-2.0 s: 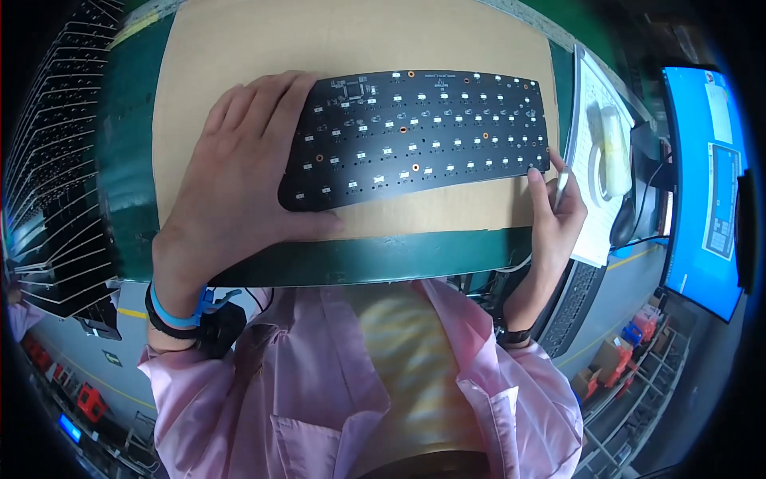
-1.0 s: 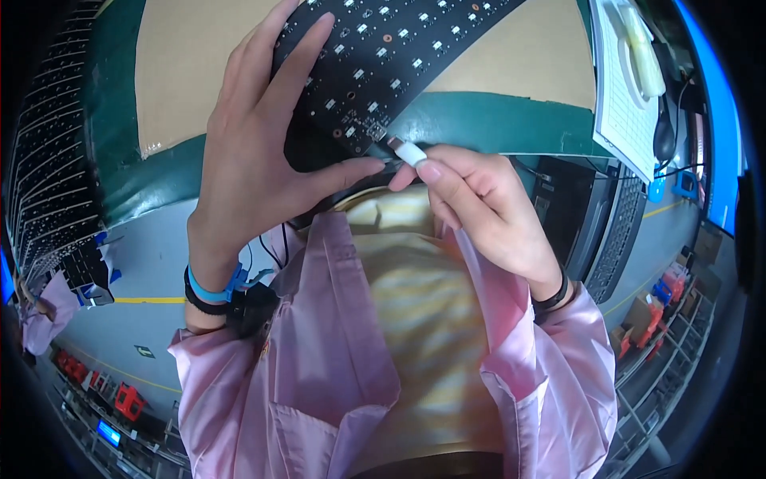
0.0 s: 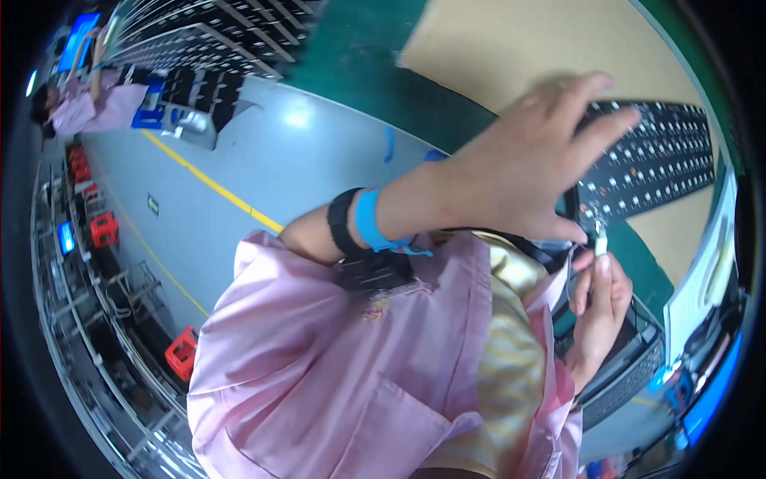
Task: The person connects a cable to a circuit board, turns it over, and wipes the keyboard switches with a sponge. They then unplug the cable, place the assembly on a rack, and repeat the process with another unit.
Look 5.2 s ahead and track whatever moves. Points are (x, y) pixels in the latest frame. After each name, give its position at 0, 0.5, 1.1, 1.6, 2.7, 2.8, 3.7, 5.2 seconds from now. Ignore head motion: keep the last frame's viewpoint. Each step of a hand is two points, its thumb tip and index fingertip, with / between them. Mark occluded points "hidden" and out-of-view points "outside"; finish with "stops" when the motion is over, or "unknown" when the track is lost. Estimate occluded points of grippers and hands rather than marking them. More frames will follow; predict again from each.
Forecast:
black keyboard circuit board: (646, 156) (654, 156) (644, 171) (643, 166) (664, 193) (665, 213) hidden hidden
keyboard switch plate: hidden hidden hidden hidden hidden hidden (675, 245) (694, 196)
white USB cable: (601, 245) (590, 228) (586, 214) (586, 208) (570, 246) (575, 255) (606, 285) (616, 258)
pale yellow sponge: (720, 273) (720, 273) (720, 273) (720, 273) hidden hidden hidden (709, 199)
left hand: (576, 224)/(627, 118) (599, 217)/(656, 131) (606, 216)/(662, 129) (604, 215)/(661, 127) (587, 201)/(572, 168) (597, 241)/(588, 203) (596, 235)/(588, 138) (624, 211)/(605, 97)
right hand: (603, 255)/(574, 265) (605, 234)/(582, 246) (620, 230)/(596, 244) (623, 224)/(599, 243) (716, 249)/(723, 230) (713, 261)/(721, 239) (732, 260)/(736, 248) (678, 230)/(691, 205)

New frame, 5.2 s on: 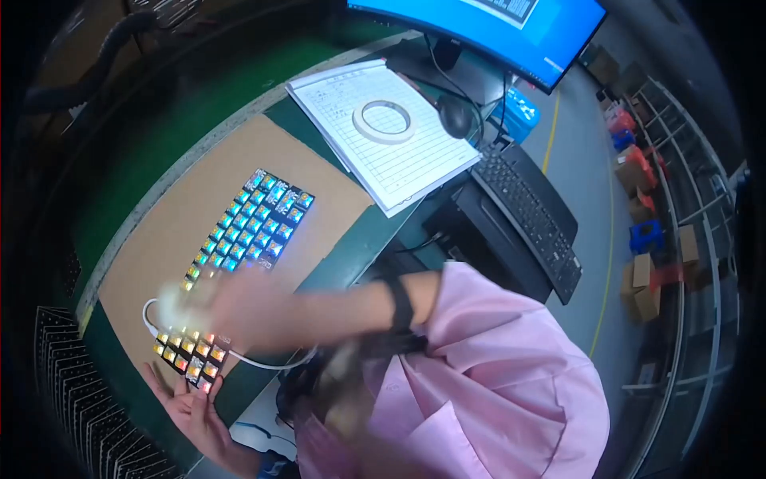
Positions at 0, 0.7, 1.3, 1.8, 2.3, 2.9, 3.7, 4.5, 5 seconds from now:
black keyboard circuit board: hidden hidden hidden hidden (227, 260) (172, 208) (93, 237) (170, 182) (170, 182)
keyboard switch plate: (239, 257) (222, 287) (228, 298) (205, 323) (211, 305) (220, 283) stops
white USB cable: (263, 364) (263, 364) (263, 364) (235, 401) (226, 396) (202, 368) (324, 259) (355, 282) (346, 278)
pale yellow sponge: (186, 308) (273, 171) (380, 115) (406, 103) stops
left hand: (199, 387)/(152, 362) (198, 397)/(146, 370) (198, 400)/(158, 375) (169, 393)/(158, 390) (175, 336)/(146, 324) (188, 329)/(122, 299) (102, 250)/(85, 261) unknown
right hand: (228, 327)/(213, 302) (289, 201)/(280, 175) (385, 118)/(384, 99) (256, 261)/(238, 205) (230, 223)/(209, 188) (203, 374)/(216, 378) (316, 268)/(319, 270) (315, 244)/(311, 244) (304, 222)/(299, 222)

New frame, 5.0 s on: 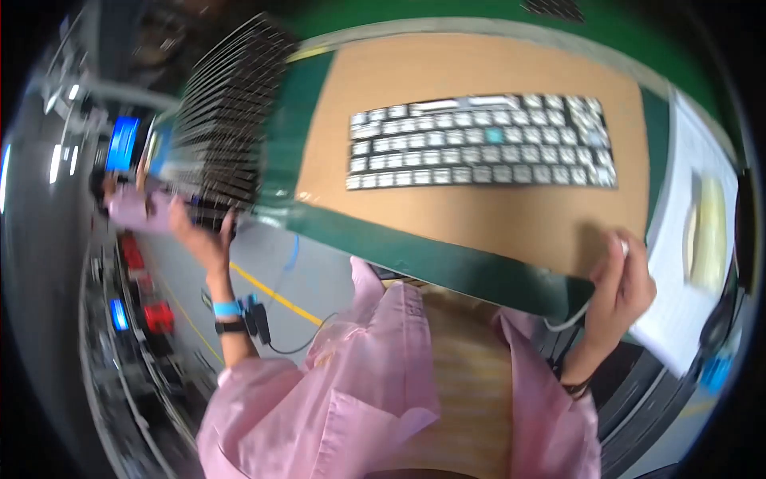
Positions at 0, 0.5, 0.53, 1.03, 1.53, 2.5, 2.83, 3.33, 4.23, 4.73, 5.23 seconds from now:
black keyboard circuit board: hidden (94, 161) (122, 138) (488, 112) (458, 103) (464, 100) (391, 84) (344, 94) (357, 92) (432, 134) hidden
keyboard switch plate: (479, 144) (479, 144) (479, 144) (479, 144) (479, 144) hidden hidden hidden hidden hidden (436, 189)
white USB cable: (569, 321) (627, 259) (626, 260) (601, 287) (616, 259) (624, 256) (405, 204) (368, 187) (358, 177) (337, 247) (370, 275)
left hand: (227, 211)/(177, 198) (51, 357)/(35, 269) (49, 341)/(44, 219) (252, 126)/(348, 107) (304, 133)/(296, 129) (350, 142)/(387, 56) (322, 128)/(361, 49) (309, 139)/(356, 64) (311, 135)/(341, 56) (293, 166)/(294, 135) (286, 187)/(284, 155)
right hand: (620, 240)/(612, 229) (627, 255)/(643, 224) (626, 251)/(646, 216) (609, 141)/(621, 127) (585, 100)/(597, 98) (600, 100)/(607, 94) (374, 136)/(377, 126) (315, 157)/(307, 177) (323, 156)/(332, 172) (587, 179)/(604, 151) (603, 185)/(603, 158)

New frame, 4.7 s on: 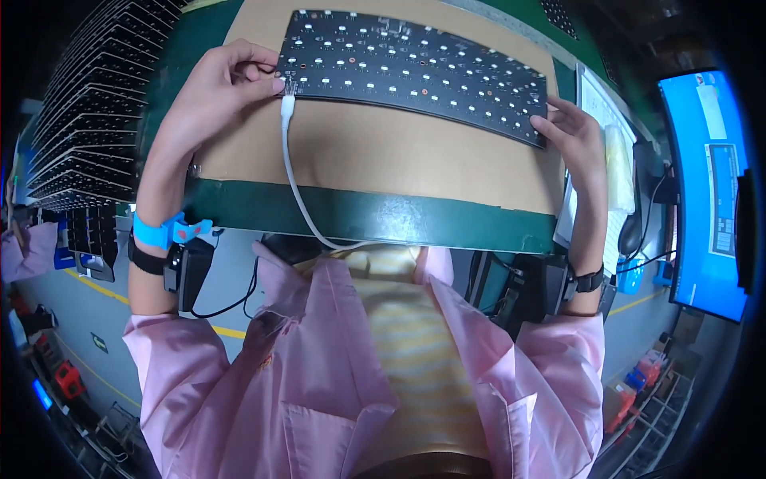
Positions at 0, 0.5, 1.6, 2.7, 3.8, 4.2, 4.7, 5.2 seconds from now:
black keyboard circuit board: (419, 69) hidden hidden hidden hidden (451, 84) (495, 75) (592, 89)
keyboard switch plate: hidden (413, 119) (432, 108) hidden (388, 120) (413, 109) (442, 96) (442, 96)
white USB cable: (296, 192) (333, 217) (339, 207) (339, 207) (324, 212) (337, 204) (371, 194) (459, 165)
pale yellow sponge: (619, 168) (619, 168) (632, 143) (577, 98) (627, 161) stops
left hand: (273, 92)/(275, 62) (266, 111)/(265, 78) (308, 111)/(284, 50) unknown
right hand: (536, 118)/(545, 101) (546, 124)/(548, 103) (619, 137)/(636, 120) (569, 126)/(581, 101) (494, 151)/(557, 103) (563, 84)/(595, 47) (579, 178)/(595, 147) (504, 166)/(478, 206)

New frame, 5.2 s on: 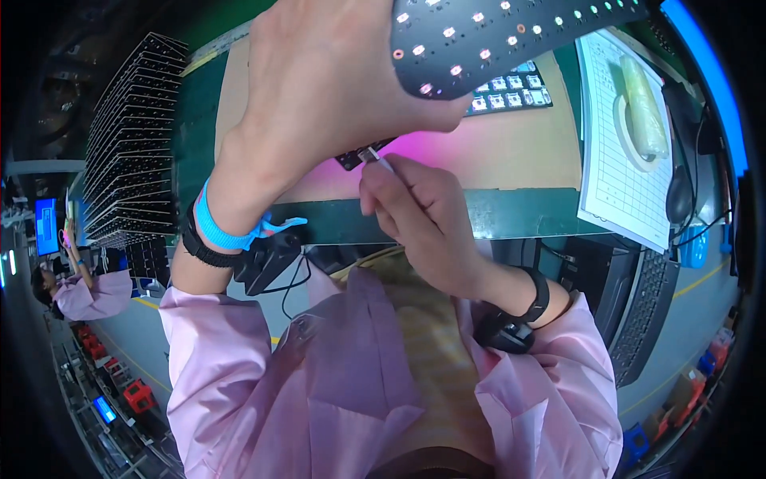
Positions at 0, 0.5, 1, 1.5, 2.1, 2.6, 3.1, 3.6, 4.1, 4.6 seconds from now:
black keyboard circuit board: (491, 30) outside outside outside outside hidden hidden hidden hidden hidden
black keyboard circuit board: hidden hidden hidden hidden hidden (513, 7) (473, 2) outside (415, 1) (421, 3)
white USB cable: (381, 165) (491, 205) (527, 217) (497, 287) (517, 261) (626, 96) (590, 80) (554, 60) (530, 28) (532, 31)
left hand: (476, 96)/outside outside outside (144, 261)/(99, 249) unknown
right hand: (375, 161)/(373, 203) (518, 111)/(481, 137) (559, 119)/(533, 136) (581, 162)/(552, 173) (558, 145)/(536, 154) (608, 11)/(588, 17) (547, 9)/(537, 14) outside/(510, 5) outside/(512, 1) outside/(518, 4)

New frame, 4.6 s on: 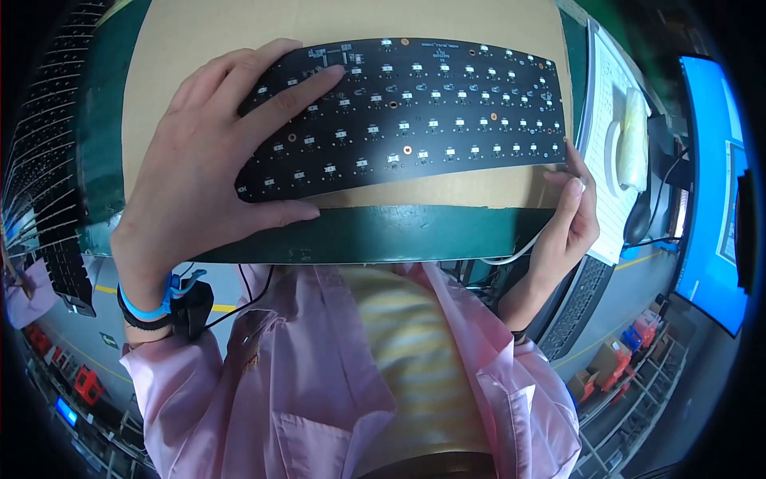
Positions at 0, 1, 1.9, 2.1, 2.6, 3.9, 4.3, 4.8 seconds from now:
black keyboard circuit board: (407, 114) (160, 136) (206, 146) (203, 157) (257, 235) hidden (181, 289) (258, 243)
keyboard switch plate: hidden hidden hidden hidden hidden (272, 224) (264, 152) hidden
white USB cable: (517, 255) (226, 208) (263, 199) (242, 212) (184, 290) (191, 312) (139, 327) (180, 306)
left hand: (273, 195)/(333, 74) (158, 200)/(152, 105) (191, 195)/(208, 120) (184, 189)/(190, 105) (142, 226)/(148, 192) (134, 268)/(114, 213) (79, 295)/(68, 291) (127, 214)/(129, 225)
right hand: (574, 176)/(549, 174) (179, 214)/(173, 234) (216, 210)/(206, 230) (201, 235)/(202, 243) (427, 300)/(470, 282) (356, 319)/(389, 304) (423, 323)/(525, 333) (463, 239)/(520, 231)

